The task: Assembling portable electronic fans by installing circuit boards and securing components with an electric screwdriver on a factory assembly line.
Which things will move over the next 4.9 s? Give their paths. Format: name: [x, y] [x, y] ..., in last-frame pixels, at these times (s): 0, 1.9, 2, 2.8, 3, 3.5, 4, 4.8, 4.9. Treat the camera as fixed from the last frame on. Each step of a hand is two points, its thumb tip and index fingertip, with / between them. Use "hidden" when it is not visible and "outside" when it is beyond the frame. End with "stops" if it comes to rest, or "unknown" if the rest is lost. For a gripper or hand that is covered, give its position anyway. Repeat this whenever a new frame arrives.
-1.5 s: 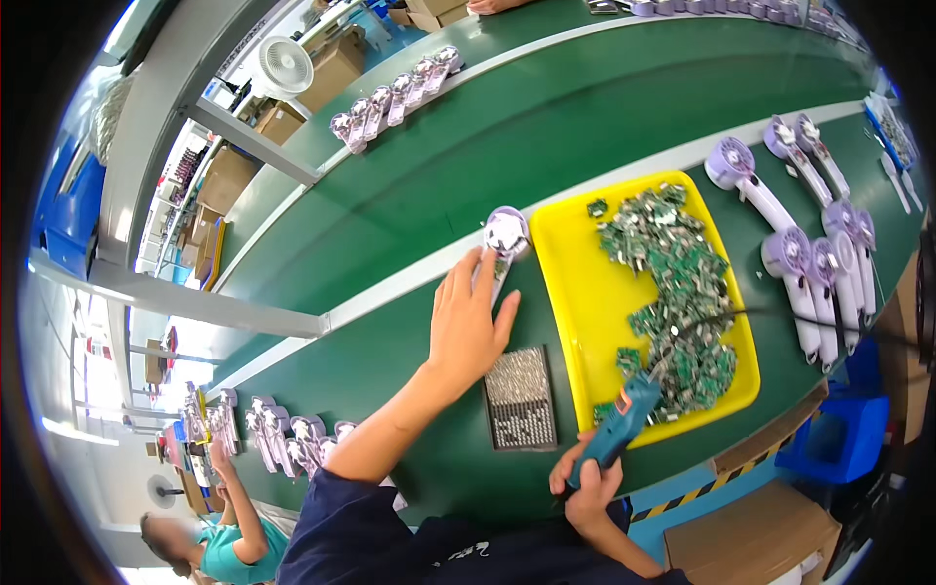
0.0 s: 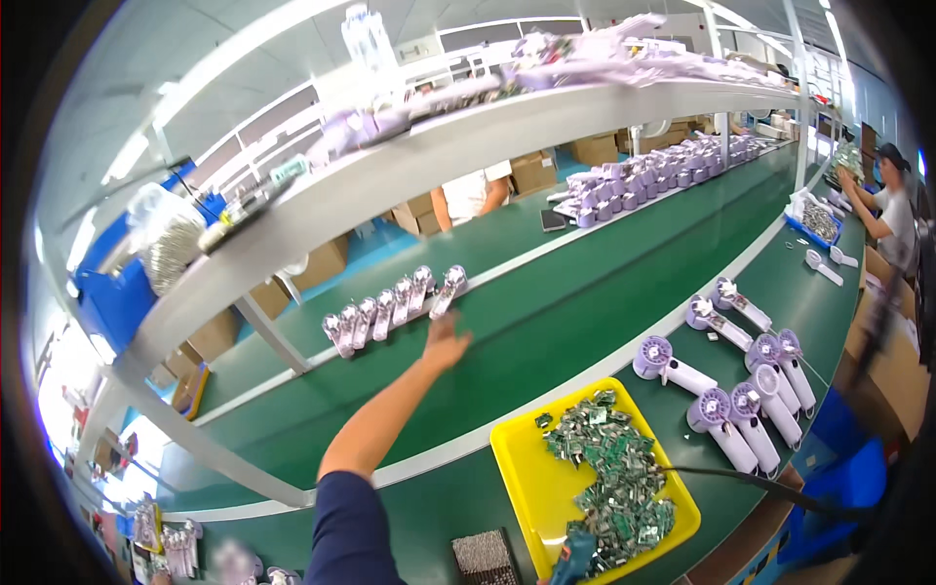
teal electric screwdriver: [573, 559] [594, 554] [591, 556] [577, 481] [574, 481] outside outside outside outside
left hand: [462, 344]/[450, 323] outside outside outside outside outside outside outside outside
right hand: outside/[532, 580] [595, 563]/[570, 557] [589, 566]/[565, 560] [596, 512]/[601, 487] [591, 511]/[598, 488] outside outside outside outside

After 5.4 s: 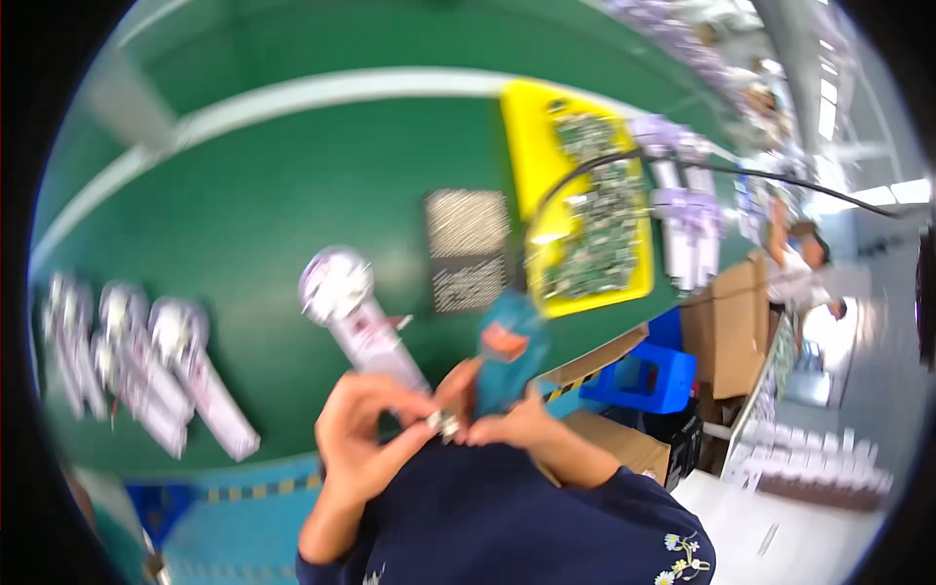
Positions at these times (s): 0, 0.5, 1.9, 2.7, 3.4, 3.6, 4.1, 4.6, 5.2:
teal electric screwdriver: [507, 355] [446, 379] [421, 318] [400, 344] [407, 304] [402, 304] [400, 309] [384, 312] [652, 247]
lilac handheld fan housing: [357, 316] [357, 316] [356, 337] [374, 370] [377, 362] [375, 361] [376, 363] [371, 366] [395, 319]
small green circuit board: [445, 426] [421, 433] [398, 352] [387, 372] [382, 369] [380, 369] [381, 371] [373, 375] [398, 325]
left hand: [435, 424]/[400, 388] [423, 435]/[364, 396] [332, 342]/[331, 337] [356, 361]/[348, 352] [360, 368]/[357, 353] [360, 369]/[357, 356] [361, 375]/[358, 362] [379, 388]/[364, 360] [397, 340]/[386, 314]
right hand: [460, 435]/[449, 379] [438, 448]/[417, 416] [406, 374]/[399, 336] [404, 389]/[400, 350] [389, 367]/[401, 344] [387, 366]/[397, 342] [385, 365]/[397, 351] [382, 364]/[398, 349] [686, 304]/[606, 208]

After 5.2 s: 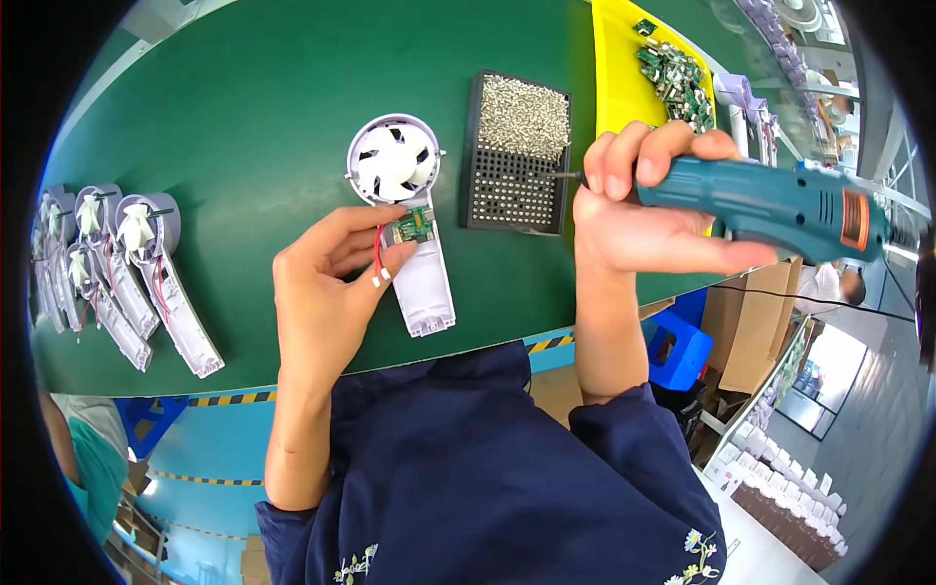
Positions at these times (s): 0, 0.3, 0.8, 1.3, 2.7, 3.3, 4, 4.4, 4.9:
teal electric screwdriver: [753, 202] [746, 198] [743, 204] [753, 220] [696, 334] [796, 217] [668, 134] [765, 182] [563, 177]
lilac handheld fan housing: [409, 219] [406, 216] [409, 217] [435, 218] [440, 219] [390, 73] [509, 12] stops
small green circuit board: [412, 227] [409, 223] [412, 224] [436, 224] [442, 224] [397, 59] [523, 1] stops
small green circuit board: hidden hidden hidden hidden hidden hidden hidden [686, 192] [462, 254]
left hand: [407, 246]/[399, 212] [403, 246]/[393, 212] [405, 248]/[393, 211] [430, 242]/[423, 208] [432, 238]/[435, 206] [390, 74]/[391, 46] [514, 5]/outside [511, 19]/outside [438, 285]/[436, 243]
right hand: [769, 285]/[714, 135] [755, 279]/[683, 141] [749, 285]/[667, 142] [759, 304]/[689, 149] [714, 416]/[610, 259] [817, 251]/[755, 204] [660, 184]/[689, 176] [698, 213]/[706, 202] [466, 288]/[498, 234]

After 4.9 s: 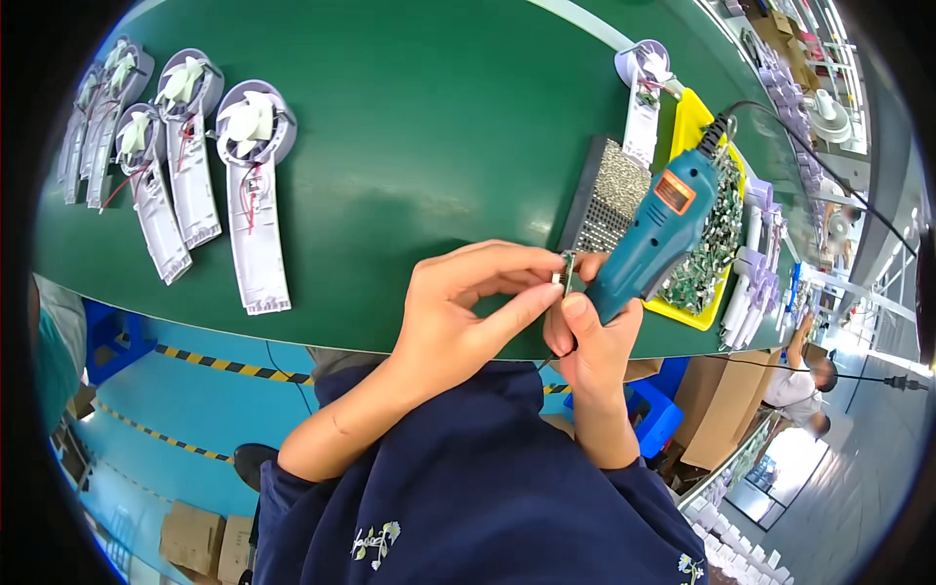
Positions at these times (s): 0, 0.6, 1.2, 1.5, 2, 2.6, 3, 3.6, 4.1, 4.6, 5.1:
teal electric screwdriver: [652, 237] [592, 245] [587, 276] [577, 277] [593, 284] [574, 272] [577, 268] [587, 255] [491, 232] [475, 219] [482, 205]
lilac handheld fan housing: [254, 192] [254, 192] [254, 192] [254, 192] [254, 192] [254, 192] [304, 200] [456, 254] [441, 271] [438, 273] [441, 264]
small green circuit board: [566, 273] [529, 318] [523, 358] [518, 358] [531, 353] [506, 344] [509, 337] [528, 301] [470, 279] [445, 273] [442, 273]
left hand: [544, 293]/[556, 258] [512, 323]/[520, 294] [514, 376]/[508, 348] [512, 376]/[505, 349] [517, 375]/[513, 351] [441, 348]/[427, 297] [321, 280]/[322, 239] [432, 293]/[475, 253] [416, 259]/[411, 244] [418, 255]/[409, 243] [420, 265]/[412, 250]
right hand: [560, 302]/[586, 267] [535, 321]/[520, 289] [519, 386]/[502, 333] [513, 386]/[500, 332] [522, 378]/[510, 329] [495, 372]/[492, 323] [504, 362]/[505, 309] [520, 330]/[523, 286] [476, 304]/[496, 256] [458, 295]/[485, 252] [453, 276]/[473, 261]

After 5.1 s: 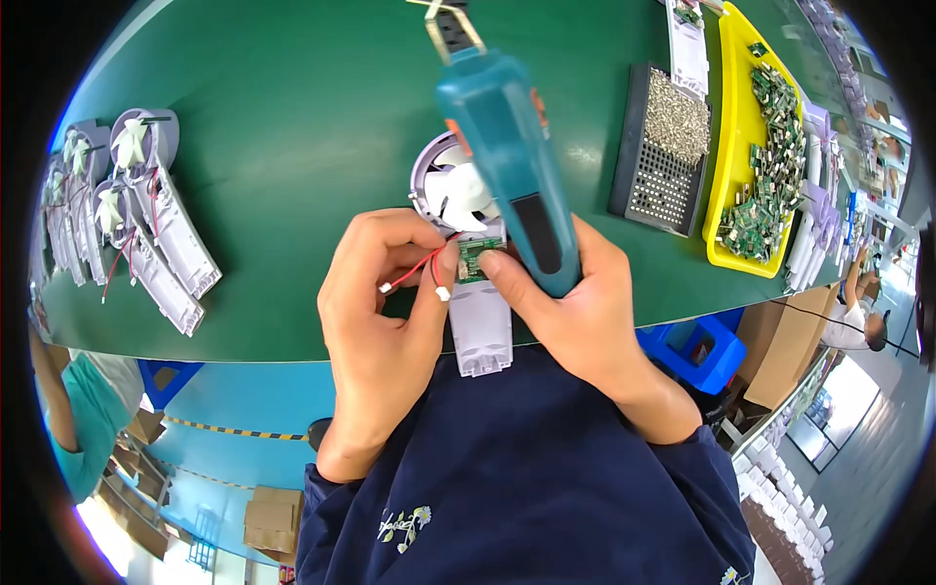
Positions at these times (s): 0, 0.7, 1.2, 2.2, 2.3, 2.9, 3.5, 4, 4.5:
teal electric screwdriver: [512, 168] [495, 167] [489, 167] [858, 273] [847, 257] [843, 238] [860, 292] [824, 342] [813, 360]
lilac handheld fan housing: [472, 252] [475, 254] [474, 255] [554, 193] [558, 191] [556, 189] [562, 190] [567, 190] [571, 187]
small green circuit board: [477, 259] [479, 263] [476, 264] [554, 200] [557, 195] [556, 196] [562, 195] [573, 194] [577, 190]
left hand: [449, 255]/[435, 242] [454, 265]/[450, 246] [451, 264]/[450, 246] [540, 218]/[545, 181] [545, 213]/[552, 179] [545, 215]/[546, 180] [552, 212]/[558, 178] [560, 211]/[569, 178] [560, 209]/[569, 175]
right hand: [490, 260]/[512, 236] [488, 264]/[503, 237] [488, 266]/[499, 239] [858, 340]/[841, 225] [840, 318]/[818, 207] [832, 296]/[795, 186] [846, 356]/[838, 234] [801, 408]/[768, 267] [773, 423]/[723, 256]

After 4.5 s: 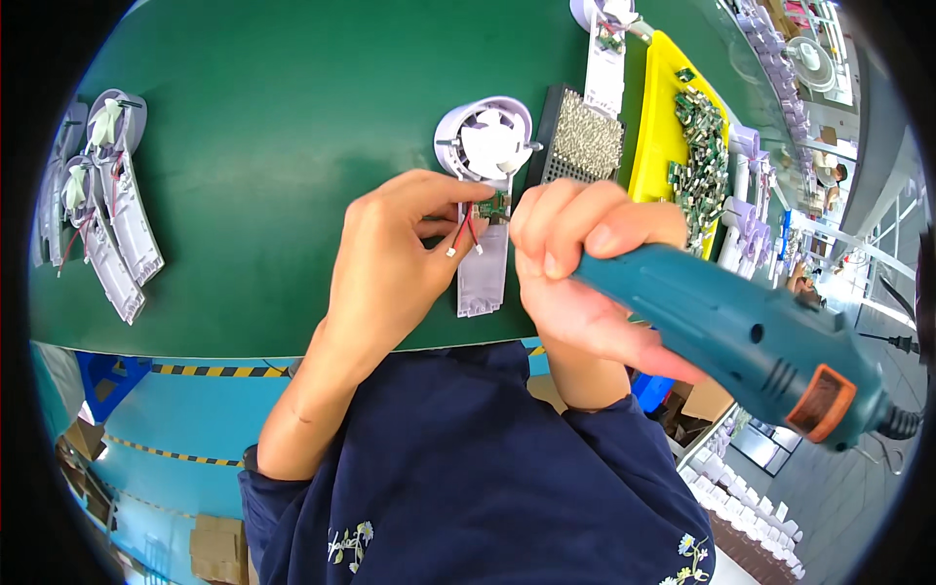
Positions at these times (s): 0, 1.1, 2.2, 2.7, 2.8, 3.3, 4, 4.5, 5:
teal electric screwdriver: [724, 333] [675, 129] [659, 317] [614, 420] [608, 437] [632, 400] [591, 266] [557, 256] [477, 276]
lilac handheld fan housing: [486, 203] [526, 23] [556, 25] stops
small green circuit board: [491, 206] [535, 20] [560, 20] stops
small green circuit board: hidden hidden [521, 266] [474, 295] [476, 302] [479, 314] [454, 331] [456, 337] [431, 352]
left hand: [474, 222]/[483, 191] [523, 26]/[528, 8] [512, 304]/[512, 219] [473, 318]/[465, 258] [476, 321]/[465, 263] [475, 329]/[461, 281] [453, 340]/[435, 343] [444, 328]/[412, 267] [437, 350]/[373, 280]
right hand: [695, 406]/[613, 242] [669, 175]/[691, 166] [526, 297]/[573, 265] [481, 316]/[530, 316] [483, 321]/[532, 323] [496, 328]/[542, 325] [463, 362]/[493, 306] [463, 362]/[471, 287] [449, 379]/[430, 315]

